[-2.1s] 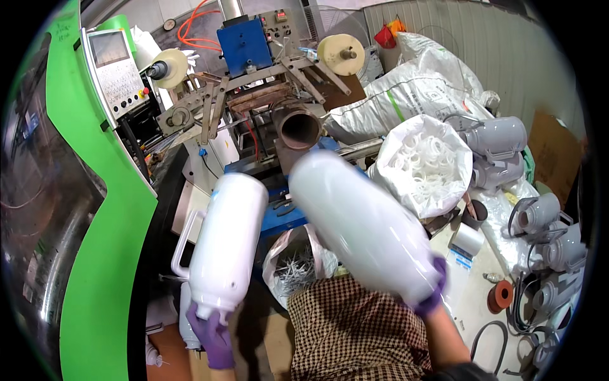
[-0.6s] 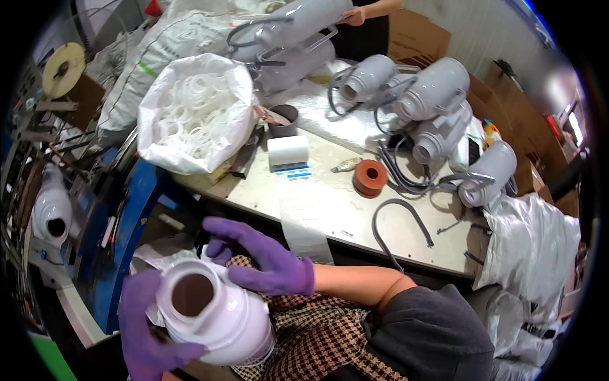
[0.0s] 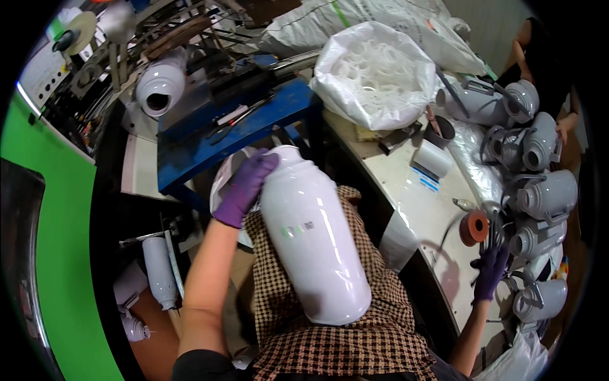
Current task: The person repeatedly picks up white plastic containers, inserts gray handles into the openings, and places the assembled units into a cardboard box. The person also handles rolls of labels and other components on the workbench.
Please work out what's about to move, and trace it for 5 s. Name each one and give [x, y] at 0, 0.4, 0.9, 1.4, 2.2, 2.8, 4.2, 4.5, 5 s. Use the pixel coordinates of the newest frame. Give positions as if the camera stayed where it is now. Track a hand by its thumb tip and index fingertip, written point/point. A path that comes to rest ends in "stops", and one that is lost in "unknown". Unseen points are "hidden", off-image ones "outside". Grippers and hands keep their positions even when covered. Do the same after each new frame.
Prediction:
white plastic jug: [312, 238] [281, 247] [292, 233] [288, 248] [293, 270] [298, 271] [351, 269] [492, 264] hidden
gray curved handle: [382, 171] [280, 105] [285, 110] [345, 147] [367, 138] [398, 209] [206, 198] [306, 105] hidden
left hand: [277, 154]/[274, 147] [236, 159]/[273, 154] [262, 175]/[265, 167] [275, 211]/[272, 210] [288, 219]/[276, 216] [304, 249]/[290, 255] [278, 169]/[299, 154] [271, 156]/[294, 146] [228, 229]/[232, 223]
right hand: [492, 249]/[490, 248] [328, 128]/[315, 129] [341, 135]/[320, 123] [319, 154]/[297, 154] [334, 171]/[310, 163] [327, 174]/[306, 170] [304, 202]/[301, 196] [341, 167]/[317, 146] [511, 213]/[518, 208]

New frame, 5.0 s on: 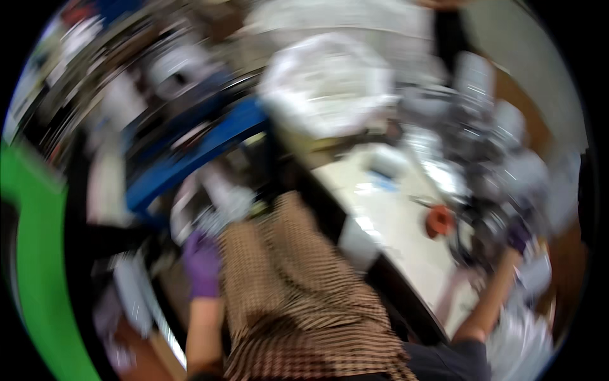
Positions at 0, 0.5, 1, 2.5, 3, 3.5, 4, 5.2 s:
white plastic jug: [133, 293] [133, 293] [146, 276] [202, 258] [203, 257] [210, 210] [203, 251] [193, 246]
left hand: [198, 236]/[202, 230] [150, 315]/[153, 312] [135, 306]/[139, 302] [253, 275]/[237, 253] [262, 273]/[260, 257] [233, 235]/[215, 214] [224, 266]/[188, 243] [248, 255]/[228, 229]
right hand: [481, 207]/[488, 202] [436, 174]/[435, 160] [399, 189]/[392, 172] [254, 289]/[240, 270] [267, 291]/[261, 278] [245, 252]/[238, 237] [350, 105]/[352, 99] [244, 260]/[239, 256]

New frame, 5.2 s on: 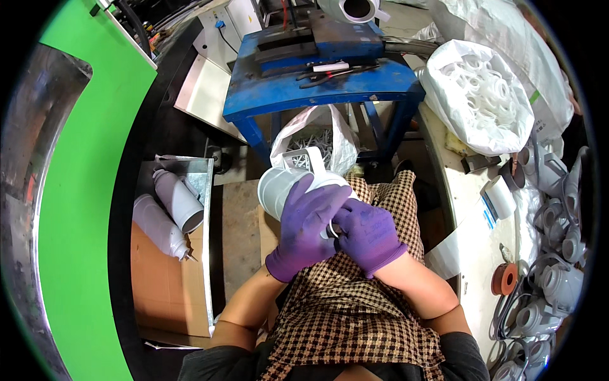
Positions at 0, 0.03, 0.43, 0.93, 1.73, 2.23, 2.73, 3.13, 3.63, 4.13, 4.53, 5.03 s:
white plastic jug: [352, 10] [352, 10] [352, 10] [352, 10] [352, 10] [352, 10] [352, 10] [352, 10] outside [422, 211] [451, 248] [481, 259]
white plastic jug: [300, 195] [300, 195] [300, 196] [243, 181] [368, 204] [370, 202] [376, 206] [377, 208] [300, 179] [290, 53] outside outside
small blue and white label: hidden hidden hidden hidden hidden [465, 250] [449, 197] [402, 158] hidden hidden hidden hidden
left hand: [351, 227]/[346, 192] [352, 227]/[347, 191] [343, 222]/[340, 180] [264, 241]/[203, 197] [339, 290]/[355, 291] [342, 283]/[355, 289] [346, 282]/[366, 285] [346, 290]/[359, 277] [285, 258]/[257, 219] [258, 120]/[238, 92] [368, 16]/[369, 4] [388, 248]/[437, 196]
right hand: [341, 231]/[338, 223] [340, 230]/[337, 221] [347, 240]/[333, 227] [292, 224]/[291, 206] [462, 241]/[473, 221] [461, 259]/[468, 250] [459, 197]/[456, 195] [407, 154]/[423, 137] [349, 45]/[360, 25] [461, 267]/[476, 248] [460, 242]/[475, 220] [474, 128]/[475, 117]

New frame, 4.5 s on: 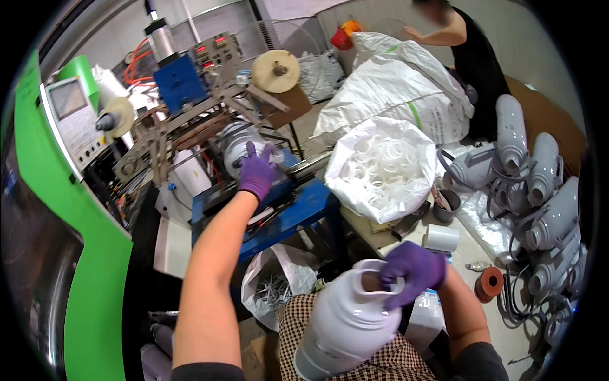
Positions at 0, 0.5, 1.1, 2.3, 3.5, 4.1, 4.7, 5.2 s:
white plastic jug: [350, 322] [326, 327] [222, 325] [258, 337] [267, 338] [257, 331] [326, 314] [331, 323]
plastic jug with gray handle: [555, 267] [555, 267] [555, 267] [555, 267] [555, 267] [555, 267] [561, 257] [551, 249]
left hand: [273, 164]/[272, 151] [292, 338]/[314, 299] [237, 352]/[218, 346] [297, 342]/[261, 314] [299, 346]/[264, 315] [260, 334]/[239, 311] [280, 250]/[284, 245] [293, 256]/[305, 256]
right hand: [382, 309]/[392, 286] [370, 216]/[367, 208] [406, 183]/[404, 175] [290, 349]/[282, 344] [405, 223]/[404, 201] [399, 267]/[405, 239] [526, 271]/[524, 269] [531, 210]/[531, 207]

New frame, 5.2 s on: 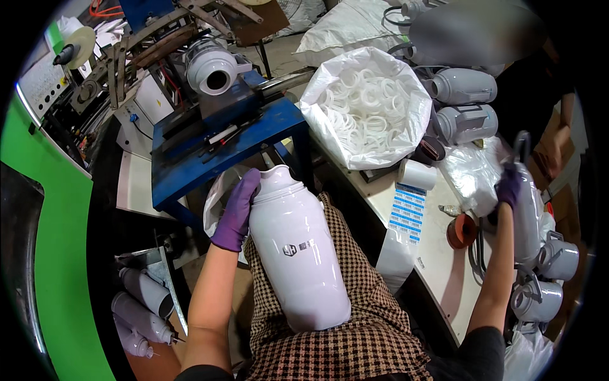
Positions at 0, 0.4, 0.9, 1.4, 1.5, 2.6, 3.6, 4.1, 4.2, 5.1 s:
white plastic jug: [297, 252] [281, 258] [288, 257] [292, 255] [290, 258] [299, 249] [288, 260] [298, 253] [308, 251] hidden
plastic jug with gray handle: [525, 214] [522, 200] [497, 154] [497, 154] [497, 154] [497, 154] [497, 154] [497, 154] [497, 154] hidden
gray curved handle: hidden hidden hidden [501, 221] [501, 214] [274, 134] [247, 133] [264, 125] [281, 122] hidden
left hand: [252, 175]/[265, 175] [222, 187]/[243, 181] [233, 184]/[255, 180] [241, 181]/[256, 177] [238, 183]/[253, 178] [250, 171]/[270, 175] [222, 173]/[278, 174] [250, 163]/[292, 169] [248, 164]/[287, 162] [192, 365]/[173, 356]
right hand: [506, 170]/[507, 167] [477, 174]/[476, 168] [496, 220]/[492, 210] [520, 215]/[520, 193] [520, 229]/[521, 209] [335, 159]/[311, 155] [296, 167]/[292, 186] [305, 167]/[302, 166] [314, 164]/[299, 159] [441, 156]/[441, 149]

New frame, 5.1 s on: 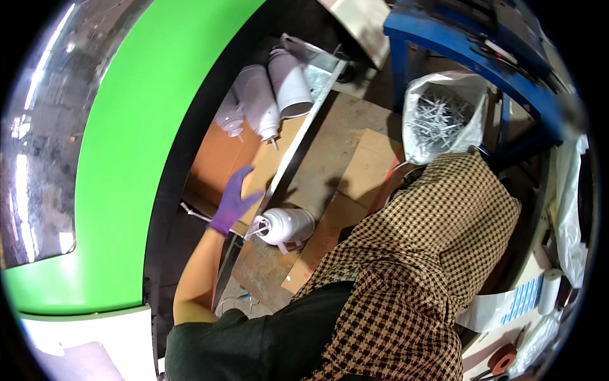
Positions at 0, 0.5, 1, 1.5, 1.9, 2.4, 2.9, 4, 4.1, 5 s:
white plastic jug: [285, 227] [286, 239] [405, 189] [433, 175] [432, 161] [471, 122] [456, 145] [461, 166] [463, 168] [483, 201]
white plastic sprue: [259, 229] [265, 238] [420, 202] [463, 200] [475, 221] hidden hidden hidden hidden hidden
left hand: [262, 192]/[251, 168] [284, 224]/[263, 226] [409, 226]/[448, 177] [461, 212]/[468, 181] [466, 223]/[479, 202] [475, 151]/[485, 112] [459, 182]/[471, 139] [465, 220]/[487, 193] [465, 227]/[487, 202] [416, 277]/[431, 285]
right hand: [561, 297]/[565, 294] [526, 230]/[524, 221] [431, 207]/[441, 168] [443, 242]/[472, 219] [437, 233]/[450, 210] [550, 230]/[560, 216] unknown

